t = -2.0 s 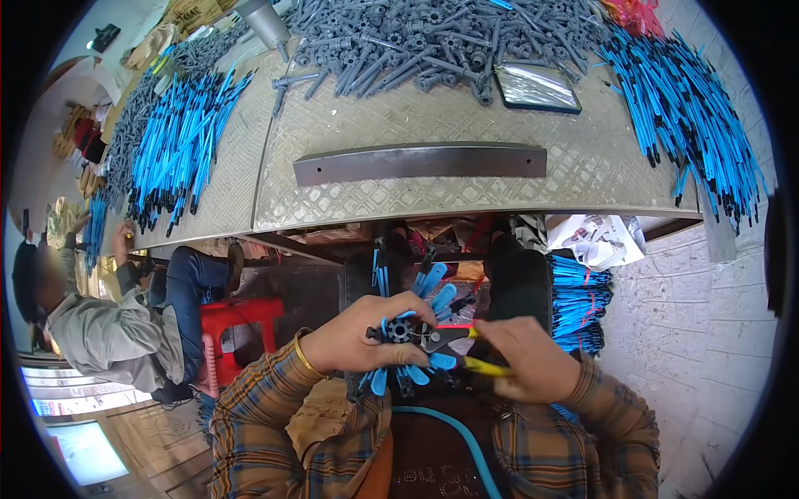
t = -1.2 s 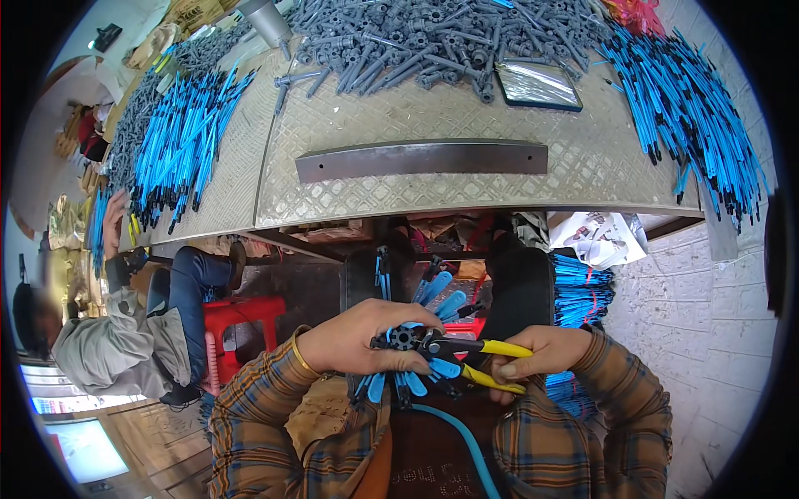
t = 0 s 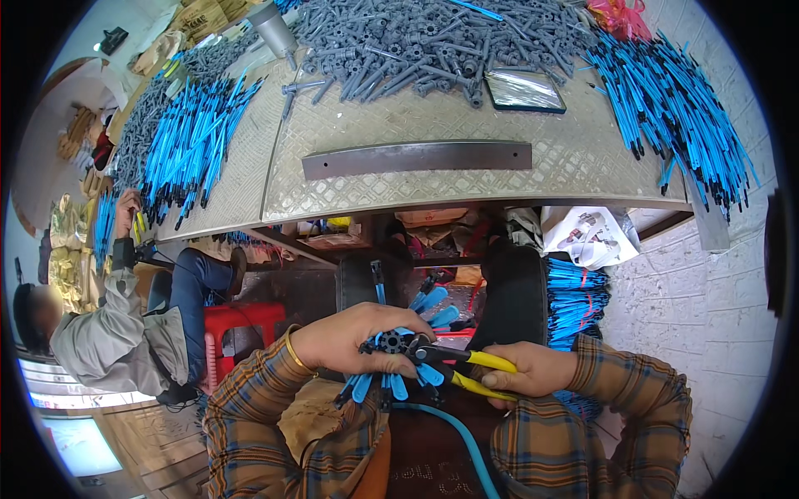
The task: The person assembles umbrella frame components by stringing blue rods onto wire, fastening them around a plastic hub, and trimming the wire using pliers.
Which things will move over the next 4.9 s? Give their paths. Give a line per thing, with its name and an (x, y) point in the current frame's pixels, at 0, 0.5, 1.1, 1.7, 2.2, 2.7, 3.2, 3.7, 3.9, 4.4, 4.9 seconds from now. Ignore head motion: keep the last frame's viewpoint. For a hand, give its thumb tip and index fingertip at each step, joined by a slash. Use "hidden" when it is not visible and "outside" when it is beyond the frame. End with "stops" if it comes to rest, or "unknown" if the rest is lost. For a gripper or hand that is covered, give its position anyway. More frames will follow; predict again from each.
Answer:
yellow-handled pliers: (463, 367) (449, 360) (454, 352) (492, 314) (611, 161) (608, 169) stops
blue umbrella frame with gray hub: (395, 344) (389, 322) (391, 331) (344, 304) (219, 177) (233, 179) stops
bunch of blue umbrella ribs: hidden hidden hidden hidden hidden hidden hidden hidden hidden (624, 109) (518, 135)
left hand: (411, 377)/(430, 339) (404, 361)/(423, 324) (406, 369)/(425, 334) (369, 341)/(373, 290) (231, 128)/(217, 113) (443, 202)/(432, 209) (509, 257)/(511, 266) (503, 267)/(509, 275) (501, 268)/(510, 272) (471, 268)/(479, 272) (459, 159)/(475, 138)
right hand: (482, 381)/(475, 383) (461, 370)/(453, 396) (466, 366)/(475, 381) (495, 340)/(504, 309) (616, 184)/(633, 155) (645, 174)/(569, 123) (630, 216)/(556, 166) (611, 253)/(547, 193) (564, 234)/(534, 188) (623, 131)/(633, 132) (602, 211)/(602, 190)

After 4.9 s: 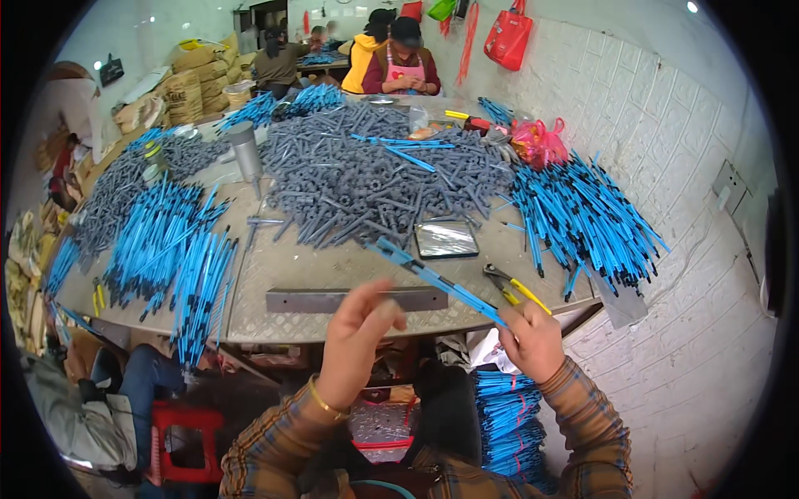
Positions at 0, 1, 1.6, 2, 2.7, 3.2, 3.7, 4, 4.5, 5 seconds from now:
bunch of blue umbrella ribs: (437, 282) (377, 369) (386, 335) (412, 327) (403, 330) (380, 362) (392, 324) (374, 310) (363, 321) (362, 341)
left hand: (392, 310)/(404, 294) (360, 379)/(389, 377) (400, 300)/(399, 282) (403, 314)/(396, 295) (370, 325)/(382, 323) (362, 363)/(380, 388) (403, 313)/(412, 299) (380, 281)/(383, 269) (360, 309)/(365, 305) (360, 353)/(384, 339)
right hand: (505, 330)/(504, 315) (548, 252)/(550, 249) (507, 371)/(502, 382) (482, 388)/(476, 391) (487, 382)/(469, 352) (550, 223)/(556, 221) (552, 249)/(562, 260) (510, 341)/(523, 350) (490, 348)/(489, 335) (503, 214)/(505, 205)

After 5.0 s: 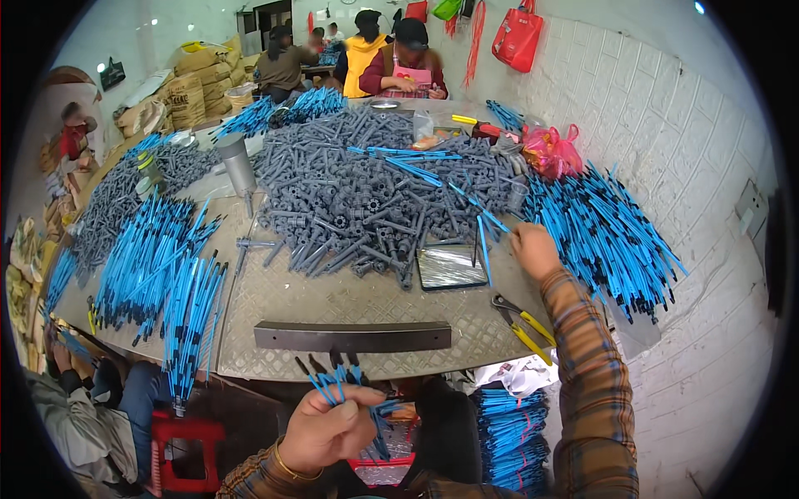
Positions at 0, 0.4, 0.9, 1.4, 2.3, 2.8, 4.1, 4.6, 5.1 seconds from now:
bunch of blue umbrella ribs: (350, 399) (370, 356) (365, 370) (364, 396) (352, 373) (389, 429) (371, 374) (363, 367) (374, 370)
left hand: (347, 413)/(374, 397) (391, 340)/(394, 321) (373, 360)/(375, 351) (342, 421)/(367, 411) (356, 346)/(358, 322) (382, 454)/(402, 450) (379, 360)/(388, 335) (347, 323)/(352, 318) (350, 342)/(346, 338)
right hand: (513, 235)/(517, 225) (497, 350)/(512, 349) (472, 406)/(486, 398) (535, 249)/(544, 248) (560, 348)/(551, 353) (519, 277)/(526, 267) (567, 231)/(565, 247) (495, 418)/(509, 414) (483, 417)/(487, 411)

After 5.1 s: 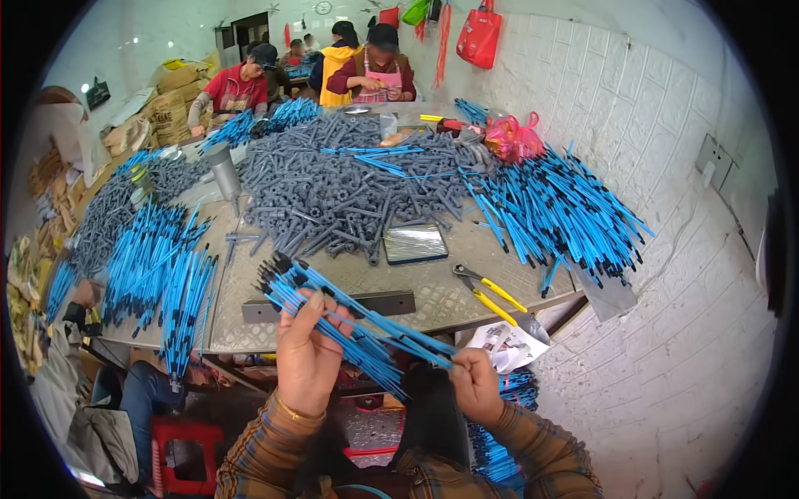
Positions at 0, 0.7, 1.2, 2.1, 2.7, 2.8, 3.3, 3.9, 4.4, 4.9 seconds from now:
bunch of blue umbrella ribs: (337, 327) (320, 349) (306, 338) (299, 351) (304, 348) (298, 346) (287, 345) (284, 440) (263, 465) (267, 456)
left hand: (313, 297)/(310, 295) (328, 374)/(344, 354) (306, 328)/(316, 298) (298, 343)/(280, 322) (276, 340)/(268, 324) (289, 330)/(284, 317) (270, 346)/(270, 331) (286, 433)/(306, 445) (268, 451)/(296, 480) (266, 440)/(297, 463)
right hand: (447, 375)/(452, 370) (495, 229)/(497, 225) (493, 288)/(499, 290) (396, 420)/(412, 413) (392, 405)/(390, 397) (397, 402)/(394, 393) (371, 412)/(366, 397) (355, 447)/(335, 376) (340, 464)/(315, 405) (347, 454)/(307, 414)

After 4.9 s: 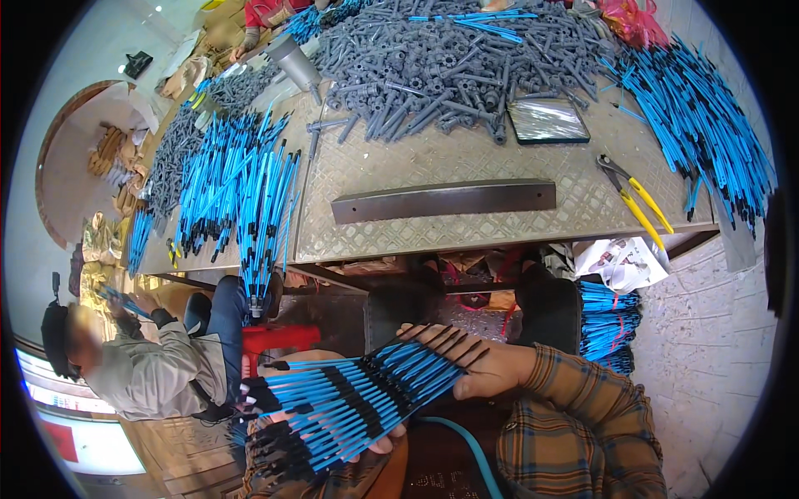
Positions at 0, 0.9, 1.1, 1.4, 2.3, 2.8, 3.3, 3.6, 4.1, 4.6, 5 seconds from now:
bunch of blue umbrella ribs: (356, 399) (418, 260) (415, 252) (419, 242) (417, 242) (425, 244) (425, 244) (425, 247) (432, 249) (434, 251) (434, 245)
thin metal wire: hidden hidden hidden (529, 100) (446, 220) (442, 228) (441, 234) (442, 237) (439, 244) (430, 250) (433, 237)
left hand: (357, 378)/(391, 411) (433, 297)/(448, 282) (428, 285)/(444, 270) (436, 254)/(445, 236) (435, 261)/(442, 245) (446, 268)/(455, 252) (447, 269)/(457, 250) (446, 271)/(456, 251) (452, 280)/(462, 258) (457, 281)/(468, 262) (454, 271)/(465, 258)
right hand: (453, 398)/(412, 341) (553, 123)/(557, 121) (551, 115)/(552, 112) (536, 126)/(535, 121) (485, 230)/(480, 215) (475, 233)/(485, 224) (473, 239)/(483, 230) (475, 239)/(483, 229) (474, 243)/(478, 231) (458, 246)/(463, 235) (475, 246)/(482, 231)

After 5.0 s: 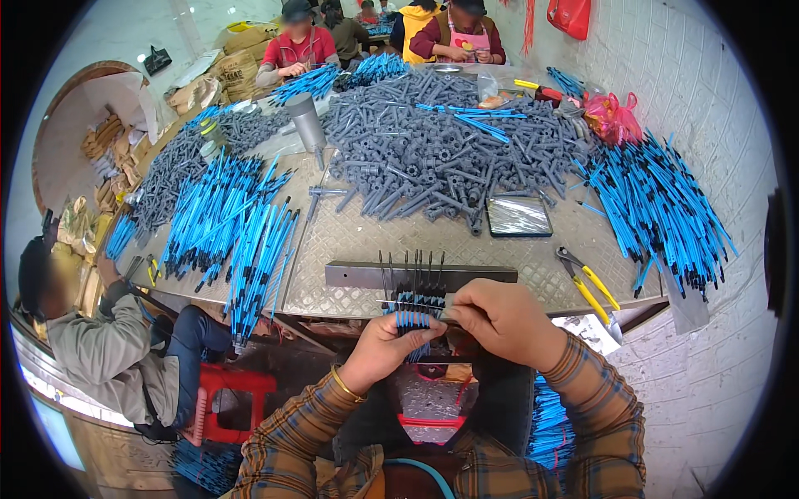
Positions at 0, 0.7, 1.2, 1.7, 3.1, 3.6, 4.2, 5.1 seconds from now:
thin metal wire: (415, 306) (412, 312) (415, 318) (413, 324) (415, 328) (418, 333) stops
thin metal wire: (447, 306) (451, 292) (434, 292) (421, 297) (412, 301) stops
left hand: (429, 334)/(439, 325) (426, 333)/(438, 324) (425, 338)/(436, 328) (423, 342)/(435, 332) (423, 346)/(434, 334) (422, 348)/(435, 337) stops
right hand: (452, 314)/(458, 304) (473, 297)/(471, 290) (459, 304)/(450, 292) (448, 312)/(437, 298) (435, 314)/(426, 296) stops

